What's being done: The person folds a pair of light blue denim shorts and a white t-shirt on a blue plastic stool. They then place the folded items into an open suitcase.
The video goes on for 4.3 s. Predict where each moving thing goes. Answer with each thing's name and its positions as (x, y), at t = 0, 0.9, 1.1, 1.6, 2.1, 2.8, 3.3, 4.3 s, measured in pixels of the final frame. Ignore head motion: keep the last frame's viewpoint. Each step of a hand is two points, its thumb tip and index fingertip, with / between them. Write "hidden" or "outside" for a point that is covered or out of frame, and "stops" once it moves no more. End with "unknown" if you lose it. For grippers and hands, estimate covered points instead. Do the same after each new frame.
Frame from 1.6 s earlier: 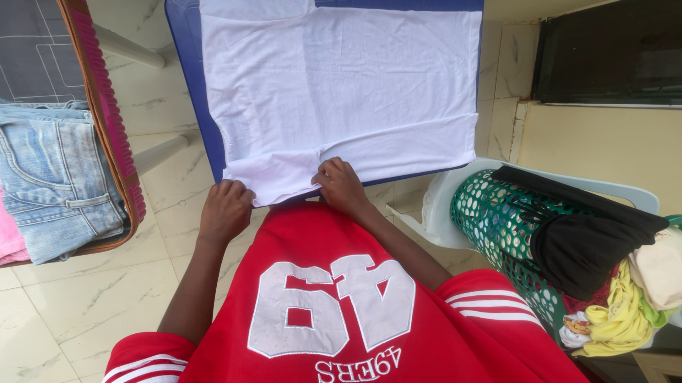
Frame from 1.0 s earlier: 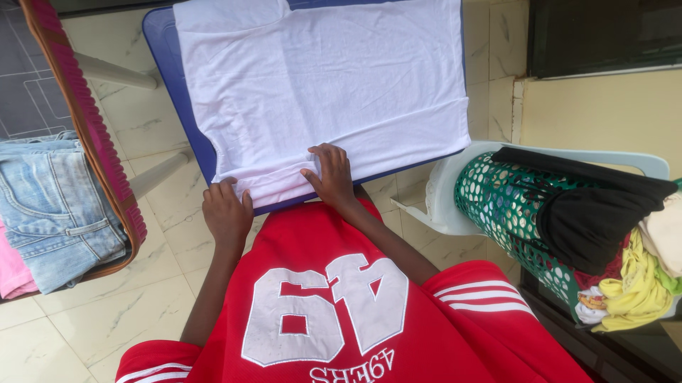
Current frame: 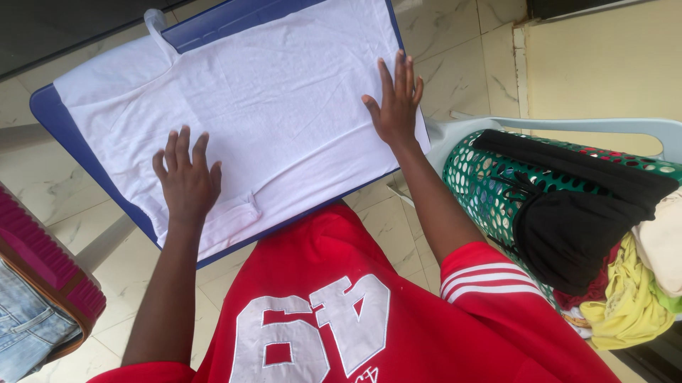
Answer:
white t-shirt: (250, 122) (267, 122) (266, 122) (274, 135) (273, 143) (270, 152) (264, 147) (272, 142)
left hand: (219, 165)/(203, 137) (158, 79)/(134, 65) (129, 76)/(122, 75) (194, 166)/(196, 155) (231, 203)/(227, 185) (120, 159)/(112, 164) (102, 165)/(76, 157) (202, 222)/(195, 210)
right hand: (364, 96)/(384, 61) (354, 6)/outside outside (399, 52)/(391, 54) (423, 69)/(410, 68) (381, 48)/(398, 22) (397, 25)/(413, 21) (233, 209)/(222, 198)

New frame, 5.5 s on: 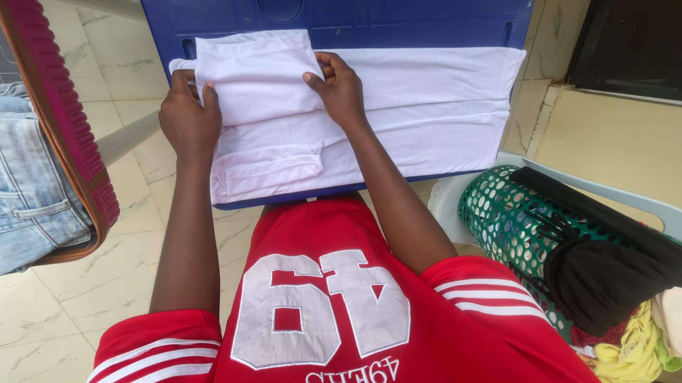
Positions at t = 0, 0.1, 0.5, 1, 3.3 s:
white t-shirt: (346, 119) (340, 121) (340, 121) (375, 118) (425, 147)
left hand: (210, 85)/(198, 82) (215, 71)/(194, 58) (205, 41)/(197, 35) (242, 101)/(231, 80) unknown
right hand: (303, 76)/(312, 54) (300, 68)/(312, 44) (299, 36)/(303, 23) (323, 89)/(323, 74) (461, 169)/(486, 160)

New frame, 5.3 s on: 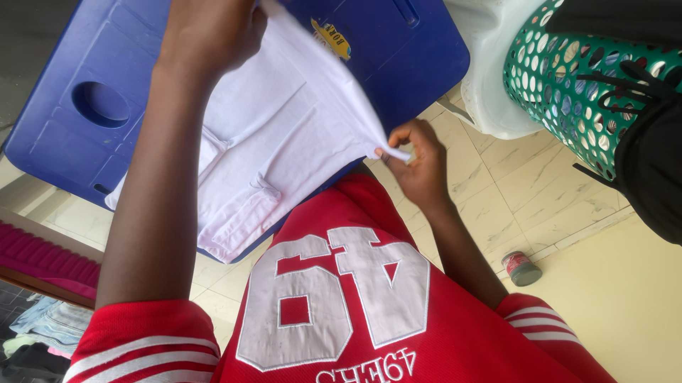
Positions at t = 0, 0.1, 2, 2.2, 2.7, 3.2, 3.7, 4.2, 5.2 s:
white t-shirt: (275, 133) (257, 147) (254, 158) (261, 156) (251, 160) (246, 164) (217, 153) (224, 155) (228, 175)
left hand: (249, 8)/(253, 6) (214, 58)/(230, 62) (197, 98)/(207, 91) (177, 159)/(189, 159) (166, 175)/(177, 169) (230, 113)/(205, 80) (302, 193)/(264, 155) (272, 212)/(269, 189) (205, 203)/(221, 203)
right hand: (375, 149)/(392, 146) (342, 182)/(348, 178) (351, 202)/(359, 191) (318, 226)/(304, 221) (304, 238)/(297, 231) (296, 187)/(301, 142) (309, 199)/(280, 176) (311, 191)/(276, 180) (228, 139)/(237, 128)

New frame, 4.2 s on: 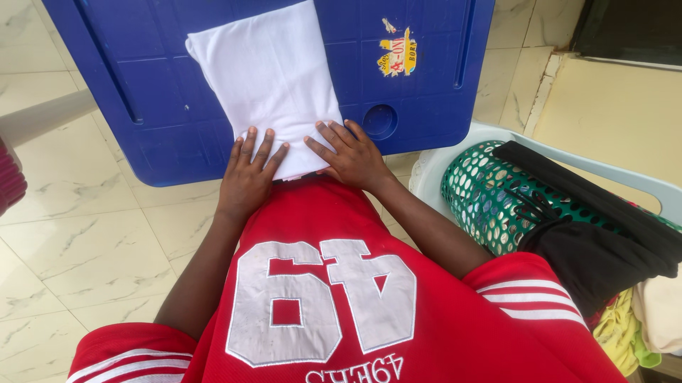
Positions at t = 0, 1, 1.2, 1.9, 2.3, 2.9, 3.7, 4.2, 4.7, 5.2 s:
white t-shirt: (269, 87) (267, 106) (268, 102) (270, 110) (266, 112) (177, 161) outside outside outside outside
left hand: (268, 167)/(285, 144) (215, 117)/(225, 127) (214, 105)/(216, 116) (248, 156)/(225, 141) (220, 146)/(206, 145) (41, 221)/(123, 149) outside outside outside outside
right hand: (321, 170)/(306, 140) (310, 76)/(313, 74) (310, 63)/(320, 64) (302, 99)/(313, 85) (300, 111)/(298, 98) (236, 174)/(221, 138) outside outside outside outside

